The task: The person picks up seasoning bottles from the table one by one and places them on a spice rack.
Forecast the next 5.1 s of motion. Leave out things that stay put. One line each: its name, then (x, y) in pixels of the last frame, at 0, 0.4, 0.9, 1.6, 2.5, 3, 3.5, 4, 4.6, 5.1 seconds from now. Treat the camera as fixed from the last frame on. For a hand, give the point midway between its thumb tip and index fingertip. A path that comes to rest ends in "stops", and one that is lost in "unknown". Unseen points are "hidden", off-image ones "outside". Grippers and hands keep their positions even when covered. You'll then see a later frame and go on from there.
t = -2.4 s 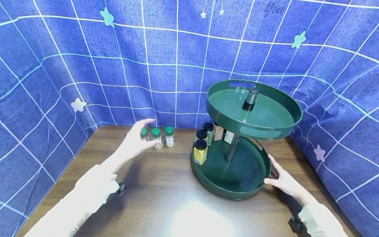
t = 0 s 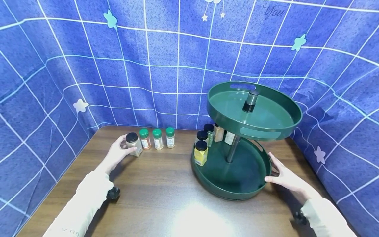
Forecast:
black-lidded jar of beige seasoning: (134, 145) (135, 145) (134, 144) (134, 145) (139, 145) (146, 142) (155, 140) (166, 139) (182, 142) (193, 148)
left hand: (129, 141) (129, 141) (129, 141) (130, 141) (135, 141) (142, 138) (152, 136) (163, 135) (179, 138) (191, 144)

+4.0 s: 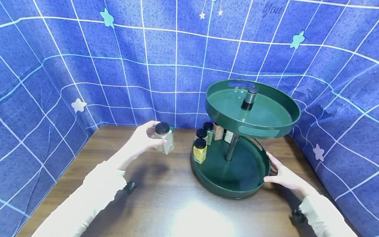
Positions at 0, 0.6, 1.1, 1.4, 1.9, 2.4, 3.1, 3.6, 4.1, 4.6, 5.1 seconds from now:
black-lidded jar of beige seasoning: (165, 138) (181, 141) (192, 147) (197, 149) (203, 151) (204, 155) (204, 159) stops
left hand: (161, 134) (177, 137) (189, 143) (195, 144) (200, 147) (201, 152) (200, 155) (200, 159) (201, 159) (199, 159) (195, 157)

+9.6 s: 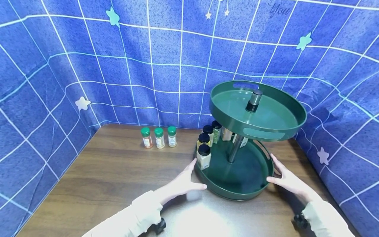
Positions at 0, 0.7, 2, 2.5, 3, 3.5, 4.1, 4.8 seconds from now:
left hand: (197, 171) (197, 172) (196, 163) (196, 160) (196, 161) (196, 167) (197, 174) (197, 174)

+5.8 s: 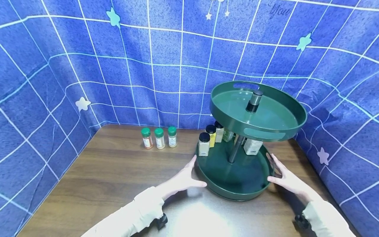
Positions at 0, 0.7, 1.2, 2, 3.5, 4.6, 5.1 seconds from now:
left hand: (197, 168) (196, 162) (196, 158) (195, 158) (177, 137) (150, 120) (143, 124)

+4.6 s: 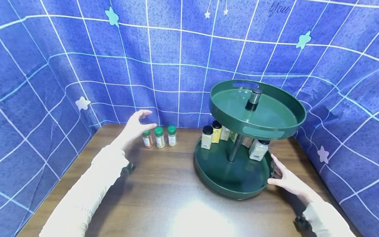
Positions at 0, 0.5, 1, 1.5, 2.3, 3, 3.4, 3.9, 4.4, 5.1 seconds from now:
green-capped bottle of red seasoning: (147, 138) (147, 138) (147, 137) (147, 137) (147, 137) (144, 130) (144, 124) (151, 117) (164, 115) (182, 120)
left hand: (150, 119) (143, 123) (143, 130) (143, 131) (143, 132) (141, 124) (140, 118) (148, 109) (161, 107) (179, 111)

